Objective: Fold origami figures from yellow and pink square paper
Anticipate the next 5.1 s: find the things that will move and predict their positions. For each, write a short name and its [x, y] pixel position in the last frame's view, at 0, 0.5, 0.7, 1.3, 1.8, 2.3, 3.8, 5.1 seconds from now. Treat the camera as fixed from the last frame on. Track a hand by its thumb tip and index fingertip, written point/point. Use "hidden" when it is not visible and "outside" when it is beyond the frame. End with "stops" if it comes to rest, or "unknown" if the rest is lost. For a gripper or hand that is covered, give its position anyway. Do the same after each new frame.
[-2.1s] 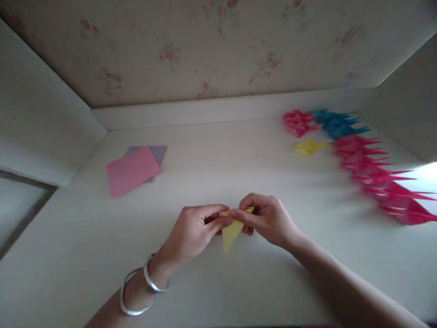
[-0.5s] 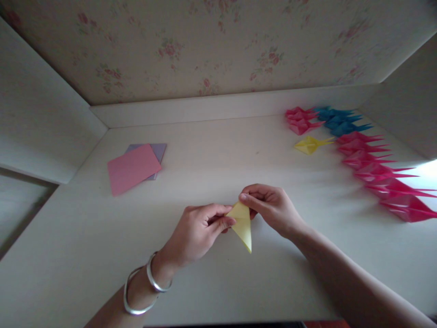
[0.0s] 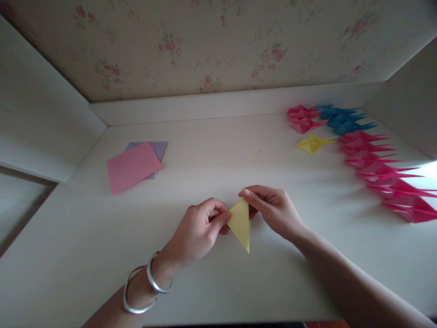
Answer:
folded yellow origami paper: [240, 224] [241, 224] [239, 220] [237, 216] [236, 213] [234, 212] [226, 198] [230, 204]
left hand: [232, 214]/[230, 219] [232, 214]/[230, 217] [230, 211]/[232, 199] [229, 208]/[237, 200] [228, 209]/[235, 200] [229, 208]/[234, 206] [220, 197]/[220, 197] [226, 204]/[230, 192]
right hand: [240, 192]/[239, 203] [241, 192]/[241, 205] [241, 190]/[232, 192] [239, 193]/[231, 204] [237, 197]/[235, 209] [235, 201]/[234, 211] [233, 211]/[236, 228] [231, 211]/[223, 207]

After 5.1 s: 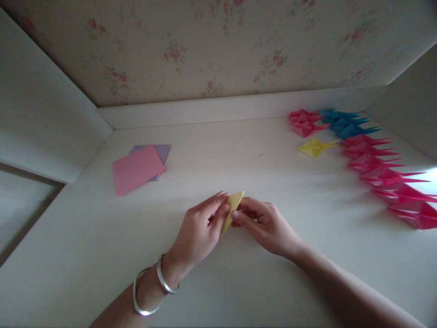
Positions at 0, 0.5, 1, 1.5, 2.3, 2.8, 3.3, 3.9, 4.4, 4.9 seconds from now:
folded yellow origami paper: [232, 207] [231, 208] [234, 211] [239, 223] [238, 229] [233, 229] [237, 230] [242, 218] [242, 210] [242, 224]
left hand: [228, 207]/[232, 195] [231, 209]/[236, 197] [235, 218]/[238, 195] [230, 208]/[230, 194] [229, 206]/[232, 204] [230, 204]/[234, 206] [228, 211]/[232, 205] [226, 204]/[223, 202] [227, 208]/[221, 203] [231, 206]/[236, 201]
right hand: [233, 214]/[225, 210] [234, 213]/[227, 210] [241, 215]/[234, 208] [243, 218]/[232, 213] [246, 223]/[235, 217] [243, 217]/[230, 210] [254, 232]/[242, 237] [256, 213]/[246, 219] [244, 209]/[244, 210] [247, 212]/[241, 217]

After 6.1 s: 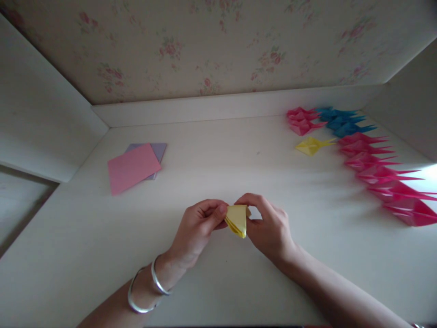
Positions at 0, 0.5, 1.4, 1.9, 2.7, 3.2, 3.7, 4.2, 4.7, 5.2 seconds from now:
folded yellow origami paper: [237, 220] [230, 214] [223, 215] [227, 204] [225, 199] [227, 200] [227, 201] [226, 202] [228, 204] [228, 209]
left hand: [231, 207]/[231, 210] [225, 202]/[227, 203] [219, 200]/[221, 203] [225, 201]/[220, 189] [218, 199]/[226, 202] [221, 202]/[229, 200] [225, 204]/[230, 197] [223, 203]/[228, 197] [224, 201]/[232, 206] [220, 199]/[228, 201]
right hand: [245, 210]/[239, 208] [233, 213]/[232, 214] [222, 211]/[226, 229] [235, 198]/[229, 220] [230, 208]/[229, 211] [229, 207]/[235, 218] [230, 208]/[236, 218] [228, 209]/[234, 219] [227, 214]/[237, 220] [225, 219]/[227, 221]

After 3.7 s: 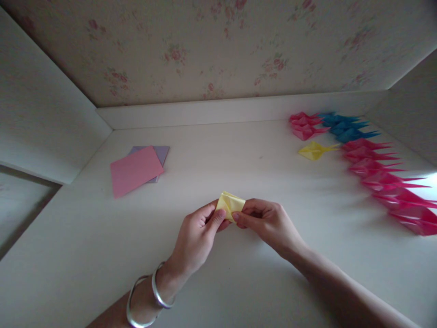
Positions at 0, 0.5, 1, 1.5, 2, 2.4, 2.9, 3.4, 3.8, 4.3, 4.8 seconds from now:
folded yellow origami paper: [230, 206] [230, 207] [232, 209] [232, 214] [231, 224] [230, 231] [230, 229] [232, 235] [232, 228] [228, 214] [229, 215]
left hand: [228, 210]/[234, 202] [226, 209]/[232, 202] [228, 207]/[235, 212] [224, 205]/[231, 206] [227, 209]/[230, 203] [227, 213]/[225, 219] [229, 212]/[230, 207] [231, 217]/[229, 225] [230, 212]/[228, 211] [234, 215]/[232, 224] [236, 215]/[236, 216]
right hand: [234, 214]/[240, 223] [232, 215]/[237, 225] [230, 220]/[240, 226] [228, 224]/[230, 227] [230, 234]/[234, 240] [227, 239]/[235, 243] [233, 212]/[236, 237] [232, 219]/[247, 239] [235, 212]/[240, 234] [236, 210]/[234, 225] [230, 218]/[229, 224]

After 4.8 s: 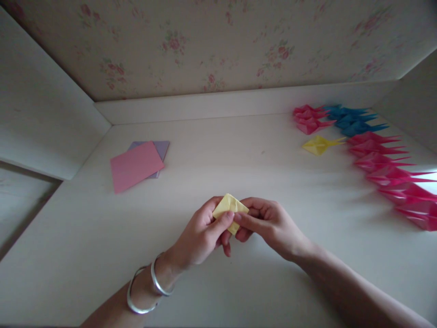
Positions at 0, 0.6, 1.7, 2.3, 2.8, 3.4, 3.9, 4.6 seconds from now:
folded yellow origami paper: [230, 210] [236, 221] [243, 212] [251, 217] [254, 227] [252, 226] [241, 209] [239, 212]
left hand: [237, 211]/[237, 212] [233, 211]/[240, 215] [239, 216]/[233, 240] [234, 213]/[237, 204] [241, 235]/[250, 223] [237, 232]/[249, 224] [230, 215]/[237, 206] [227, 213]/[235, 210]
right hand: [232, 213]/[231, 219] [222, 241]/[224, 231] [244, 195]/[248, 216] [245, 194]/[250, 216] [247, 195]/[242, 215] [258, 188]/[233, 205] [258, 216]/[245, 206] [245, 215]/[245, 221]

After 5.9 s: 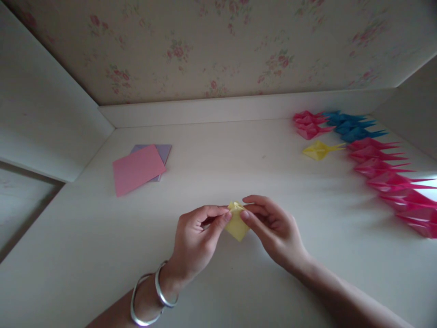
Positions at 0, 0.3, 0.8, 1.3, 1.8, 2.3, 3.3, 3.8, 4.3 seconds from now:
folded yellow origami paper: [238, 222] [238, 223] [240, 223] [241, 225] [240, 226] [242, 229] [235, 212] [238, 210] [239, 221]
left hand: [229, 215]/[233, 214] [230, 216]/[231, 205] [234, 217]/[243, 208] [234, 218]/[242, 208] [234, 217]/[242, 212] [234, 220]/[236, 211] [232, 217]/[237, 229] [229, 210]/[242, 228] [229, 217]/[239, 211]
right hand: [242, 214]/[240, 208] [241, 213]/[238, 209] [242, 211]/[244, 217] [241, 211]/[243, 217] [240, 209]/[241, 209] [245, 210]/[243, 204] [252, 198]/[236, 211] [243, 206]/[240, 222] [252, 217]/[236, 209]

